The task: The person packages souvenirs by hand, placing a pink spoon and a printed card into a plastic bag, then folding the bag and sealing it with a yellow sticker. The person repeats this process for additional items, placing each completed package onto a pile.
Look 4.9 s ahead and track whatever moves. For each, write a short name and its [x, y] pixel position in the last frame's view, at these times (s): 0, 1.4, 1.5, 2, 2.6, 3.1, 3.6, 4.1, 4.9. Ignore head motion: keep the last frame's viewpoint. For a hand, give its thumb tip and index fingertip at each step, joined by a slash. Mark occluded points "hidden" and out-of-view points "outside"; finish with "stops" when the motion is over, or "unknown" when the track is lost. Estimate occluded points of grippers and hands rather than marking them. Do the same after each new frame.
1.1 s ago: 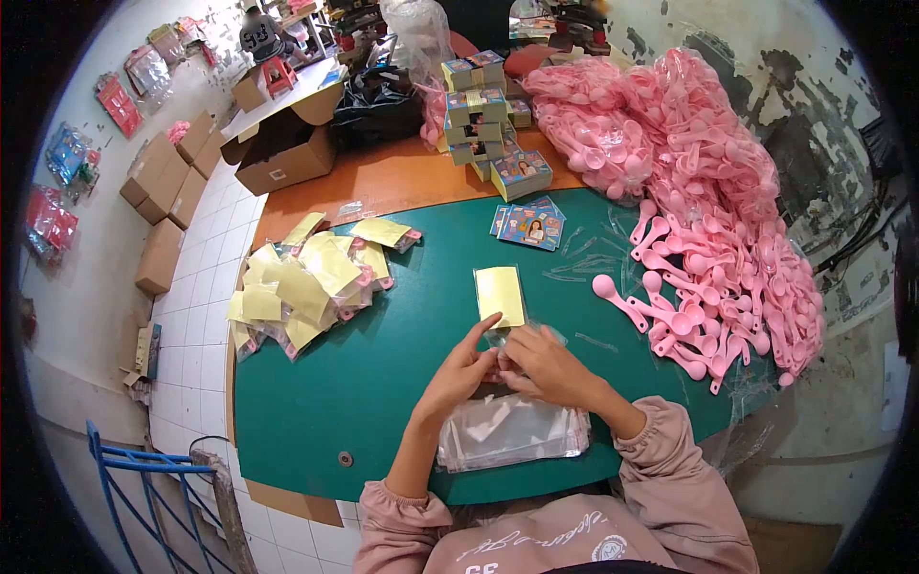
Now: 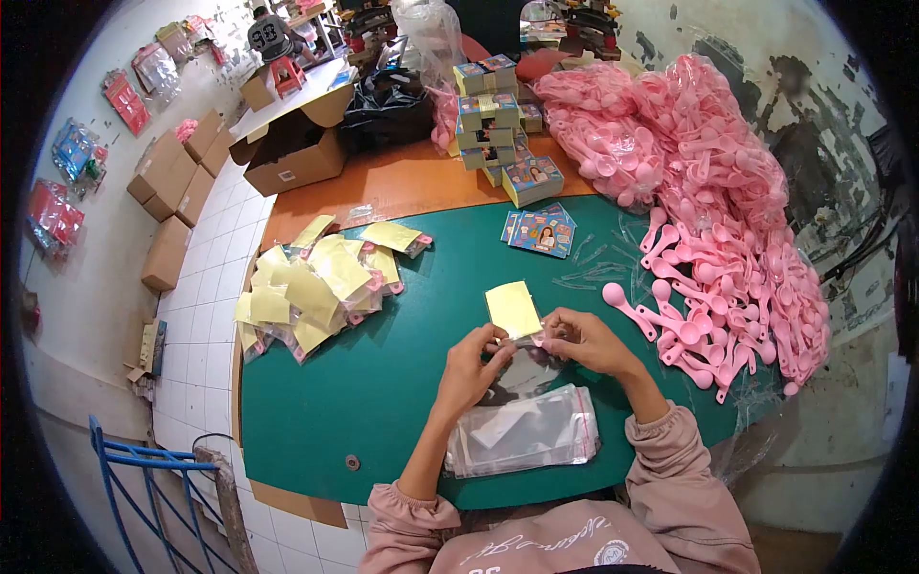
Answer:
yellow-backed souvenir package: [514, 313] [506, 309] [506, 310] [469, 301] [329, 276] stops
pink plastic spoon: [629, 310] [629, 310] [629, 310] [629, 310] [609, 311] [565, 314] [562, 320] [541, 346] [506, 358]
clear plastic bag: [523, 373] [523, 373] [523, 373] [523, 373] [539, 373] [517, 365] [522, 370] [533, 354] [505, 343]
left hand: [512, 350]/[503, 344] [499, 337]/[486, 338] [499, 338]/[489, 338] [464, 330]/[449, 299] [530, 364]/[526, 344] [522, 350]/[517, 328] [527, 352]/[519, 323] [522, 344]/[533, 345] [487, 308]/[512, 303]
right hand: [545, 343]/[546, 339] [534, 328]/[545, 325] [532, 330]/[539, 321] [560, 327]/[561, 306] [628, 314]/[624, 300] [590, 287]/[599, 281] [601, 283]/[611, 281] [569, 308]/[574, 304] [566, 234]/[568, 215]

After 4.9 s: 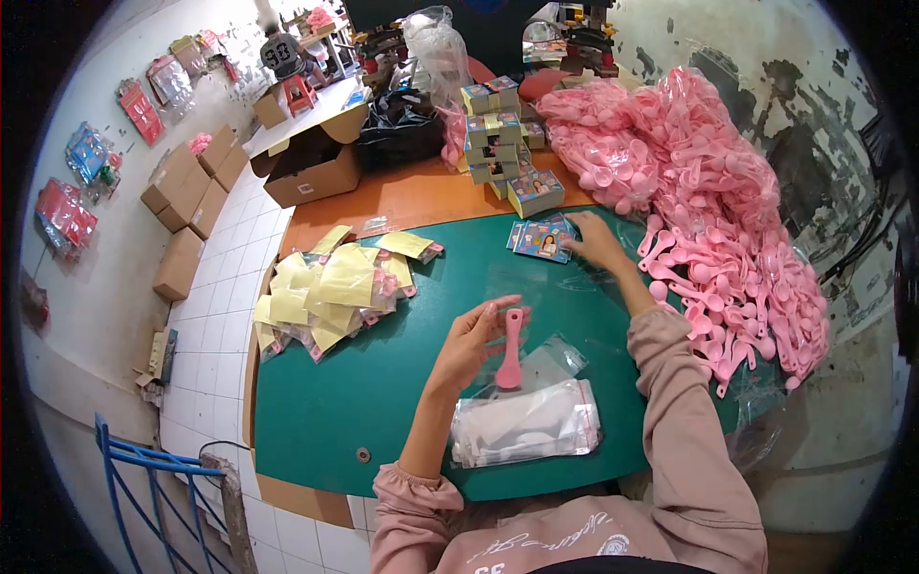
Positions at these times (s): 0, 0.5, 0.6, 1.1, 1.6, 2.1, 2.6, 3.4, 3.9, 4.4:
pink plastic spoon: [511, 350] [507, 355] [509, 358] [516, 358] [509, 355] [507, 358] [520, 360] [536, 327] [532, 326] [537, 301]
clear plastic bag: [508, 330] [502, 337] [507, 342] [519, 346] [521, 342] [527, 339] [527, 342] [540, 308] [537, 310] [541, 294]
printed picture card: [547, 241] [549, 261] [550, 281] [566, 303] [557, 321] [547, 322] [527, 333] [522, 308] [519, 309] [530, 289]
left hand: [493, 304]/[517, 301] [494, 305]/[517, 304] [500, 308]/[521, 308] [522, 314]/[537, 321] [535, 325]/[543, 323] [529, 316]/[544, 301] [524, 327]/[518, 277] [500, 326]/[504, 327] [496, 326]/[501, 328] [485, 317]/[487, 306]
right hand: [567, 241]/[569, 224] [574, 237]/[567, 223] [573, 252]/[562, 240] [582, 277]/[572, 268] [571, 299]/[564, 290] [564, 298]/[557, 287] [548, 328]/[554, 316] [622, 265]/[627, 254] [608, 293]/[600, 281] [559, 302]/[559, 284]

